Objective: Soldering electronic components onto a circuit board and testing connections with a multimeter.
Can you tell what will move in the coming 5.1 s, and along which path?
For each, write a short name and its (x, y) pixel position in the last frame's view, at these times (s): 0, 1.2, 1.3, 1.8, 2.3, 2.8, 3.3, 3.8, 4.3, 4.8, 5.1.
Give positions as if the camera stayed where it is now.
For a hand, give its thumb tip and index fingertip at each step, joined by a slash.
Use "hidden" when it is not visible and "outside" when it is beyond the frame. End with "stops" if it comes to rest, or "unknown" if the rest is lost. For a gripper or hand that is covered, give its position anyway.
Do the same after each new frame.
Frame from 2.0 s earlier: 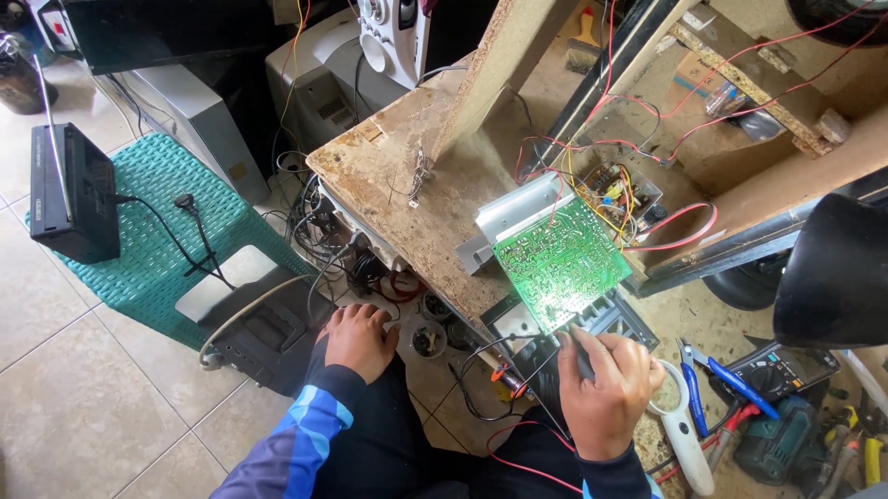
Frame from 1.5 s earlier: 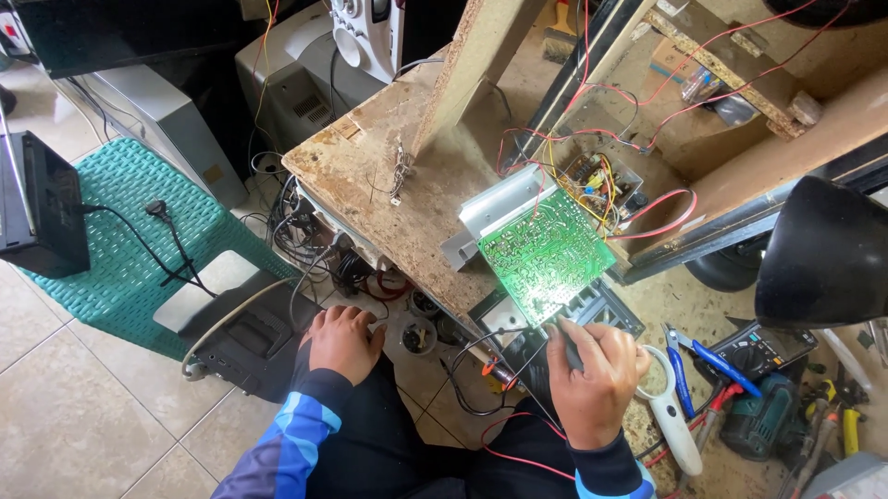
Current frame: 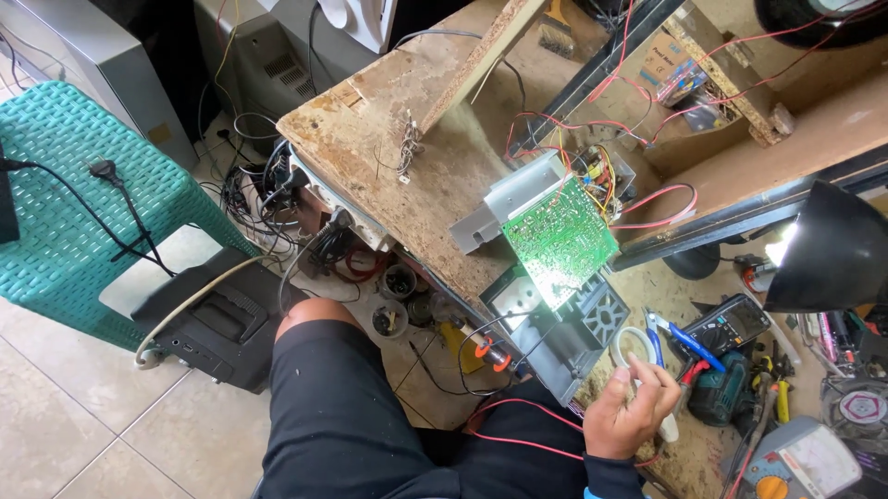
right hand: (628, 369)/(632, 357) (631, 361)/(643, 352) (629, 362)/(640, 352) (613, 360)/(627, 350) (632, 361)/(644, 351) (669, 375)/(674, 365) (677, 378)/(674, 368) (663, 398)/(675, 390) (806, 424)/(807, 408) (671, 382)/(698, 361) (667, 397)/(679, 353)

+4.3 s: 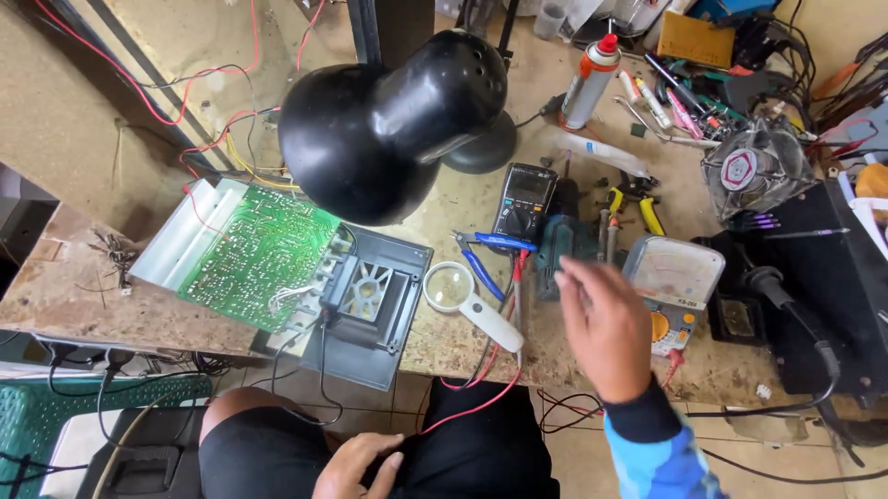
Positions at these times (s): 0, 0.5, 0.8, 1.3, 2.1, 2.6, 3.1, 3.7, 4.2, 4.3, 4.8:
white magnifying glass: (473, 306) (473, 306) (455, 292) (464, 258) (630, 171) (635, 201) stops
blue-handled cutters: (486, 252) (486, 252) (486, 252) (552, 217) (651, 166) (651, 179) stops
black digital multimeter: (523, 205) (523, 205) (523, 205) (523, 205) (532, 209) (491, 207) (493, 210) (484, 220) stops
red multimeter probe: (518, 298) (518, 298) (518, 298) (518, 298) (518, 298) (518, 298) (518, 298) (518, 298) (508, 320) (529, 317) (541, 352)
left hand: (398, 453)/(402, 438) (440, 465)/(443, 446) (434, 466)/(437, 450) (483, 430)/(487, 414) (542, 150)/(511, 166) (501, 143)/(476, 171) (505, 140)/(476, 170) (501, 274)/(480, 259) (448, 416)/(441, 393) (443, 408)/(432, 380) (470, 484)/(475, 467)
right hand: (562, 279)/(563, 261) (457, 310)/(479, 270) (478, 318)/(468, 271) (493, 279)/(486, 250) (640, 188)/(655, 151) (551, 191)/(549, 186) (508, 196)/(523, 177) (569, 283)/(575, 264) (525, 353)/(520, 340) (542, 357)/(536, 344) outside/(464, 469)

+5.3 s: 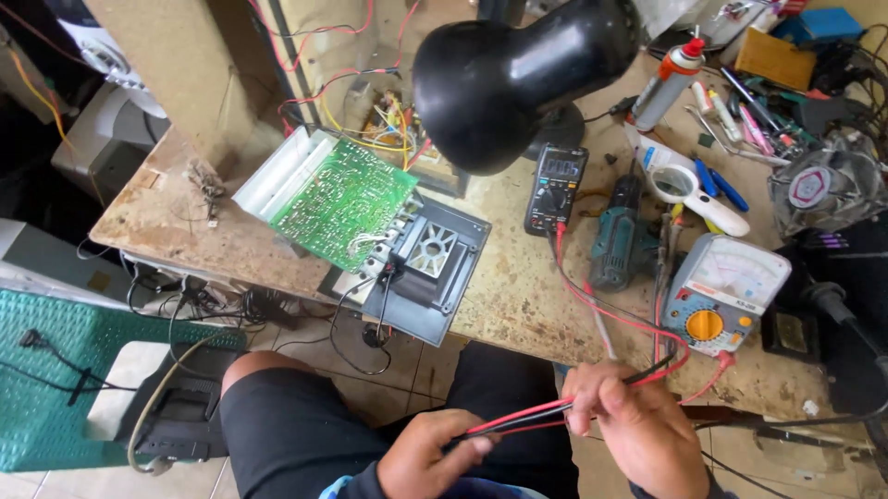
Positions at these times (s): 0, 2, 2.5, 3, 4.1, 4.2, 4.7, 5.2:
red multimeter probe: (599, 322) hidden hidden hidden (483, 243) (491, 244) stops
black multimeter probe: hidden (310, 491) (372, 427) (214, 365) (260, 129) (265, 129) (274, 126) (278, 127)
left hand: (484, 442)/(495, 436) outside/(457, 497) (396, 379)/(398, 356) (208, 350)/(238, 358) (294, 136)/(300, 132) (301, 139)/(297, 134) (306, 136)/(304, 125) (306, 139)/(305, 129)
right hand: (611, 388)/(579, 412) (501, 436)/(534, 429) unknown

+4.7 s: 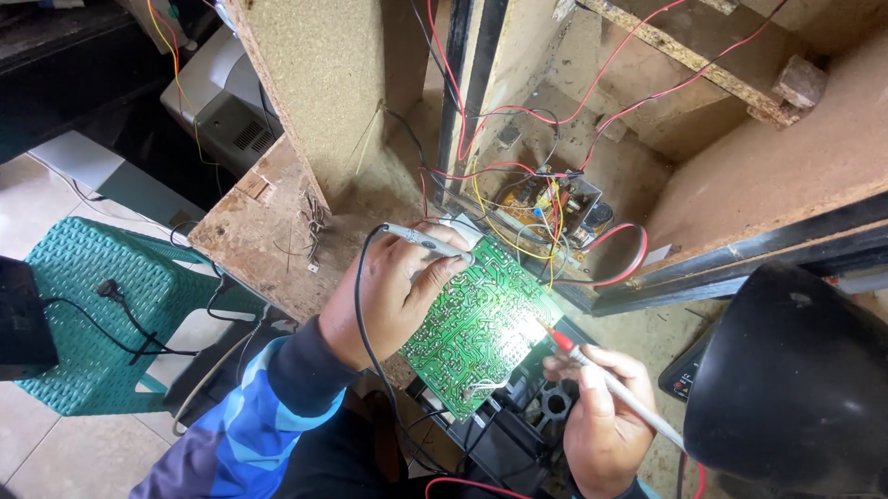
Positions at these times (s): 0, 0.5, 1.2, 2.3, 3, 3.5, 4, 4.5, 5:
red multimeter probe: (610, 383) (609, 382) (612, 383) (609, 382) (595, 400) (492, 489) (489, 496) (509, 492) outside
black multimeter probe: (427, 241) (430, 237) (441, 243) (451, 241) (449, 239) (463, 240) (468, 236) (459, 228) (467, 227)
left hand: (463, 264)/(463, 249) (459, 264)/(460, 248) (468, 275)/(467, 259) (476, 269)/(474, 258) (474, 267)/(469, 258) (468, 259)/(467, 257) (458, 256)/(441, 268) (481, 265)/(469, 253) (491, 262)/(452, 259)
right hand: (588, 372)/(590, 353) (583, 369)/(585, 352) (585, 369)/(588, 350) (584, 368)/(587, 350) (575, 395)/(574, 366) (478, 493)/(486, 467) (469, 489)/(475, 459) (489, 483)/(495, 460) (471, 489)/(476, 461)

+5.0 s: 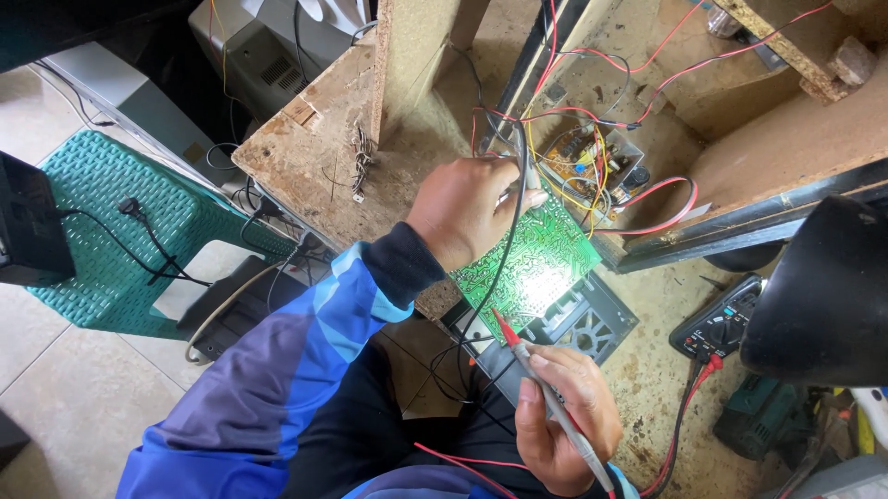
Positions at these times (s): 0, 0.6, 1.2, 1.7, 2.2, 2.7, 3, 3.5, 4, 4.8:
red multimeter probe: (548, 395) (528, 372) (557, 397) (518, 390) (507, 364) (509, 352) stops
black multimeter probe: (527, 164) (529, 157) (540, 154) (551, 150) (537, 153) (525, 150) (524, 149) (513, 160) (521, 161) (524, 162)
left hand: (547, 199)/(507, 196) (533, 194)/(519, 190) (541, 189)/(520, 192) (551, 188)/(527, 190) (543, 190)/(517, 194) (526, 190)/(517, 190) stops
right hand: (529, 385)/(532, 365) (506, 356)/(507, 347) (533, 381)/(541, 357) (492, 371)/(499, 355) (477, 350)/(483, 330) (482, 340)/(485, 323) stops

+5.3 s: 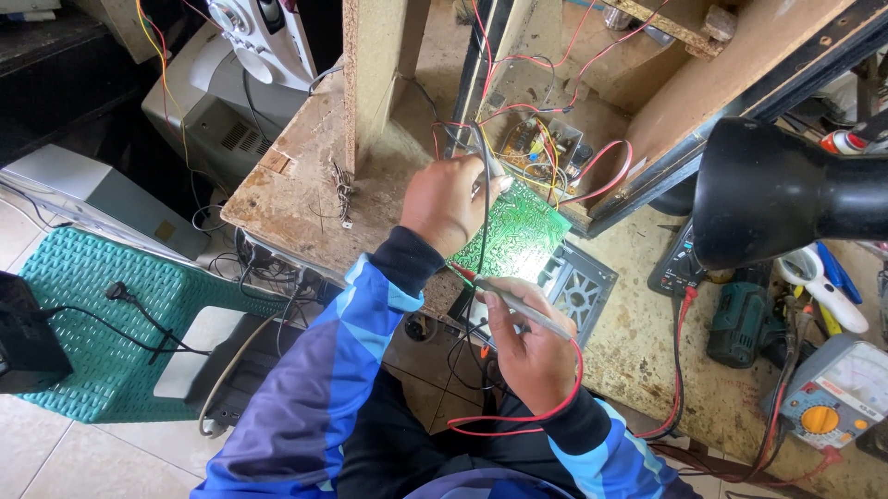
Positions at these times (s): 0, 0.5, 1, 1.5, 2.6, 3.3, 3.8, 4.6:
red multimeter probe: (513, 301) (512, 300) (513, 300) (516, 301) (653, 397) (654, 340) (647, 336) (647, 333)
black multimeter probe: (490, 155) (491, 155) (485, 154) (482, 154) (369, 322) (369, 406) (373, 386) (375, 383)
left hand: (502, 181)/(480, 184) (508, 178)/(481, 184) (505, 180)/(493, 178) (502, 180)/(496, 177) (400, 310)/(399, 299) (378, 388)/(375, 372) (379, 361)/(379, 351) (380, 360)/(379, 349)
right hand: (492, 299)/(484, 281) (492, 298)/(485, 282) (494, 296)/(485, 282) (495, 297)/(487, 287) (643, 398)/(643, 376) (645, 343)/(641, 332) (632, 348)/(636, 336) (631, 346)/(635, 334)

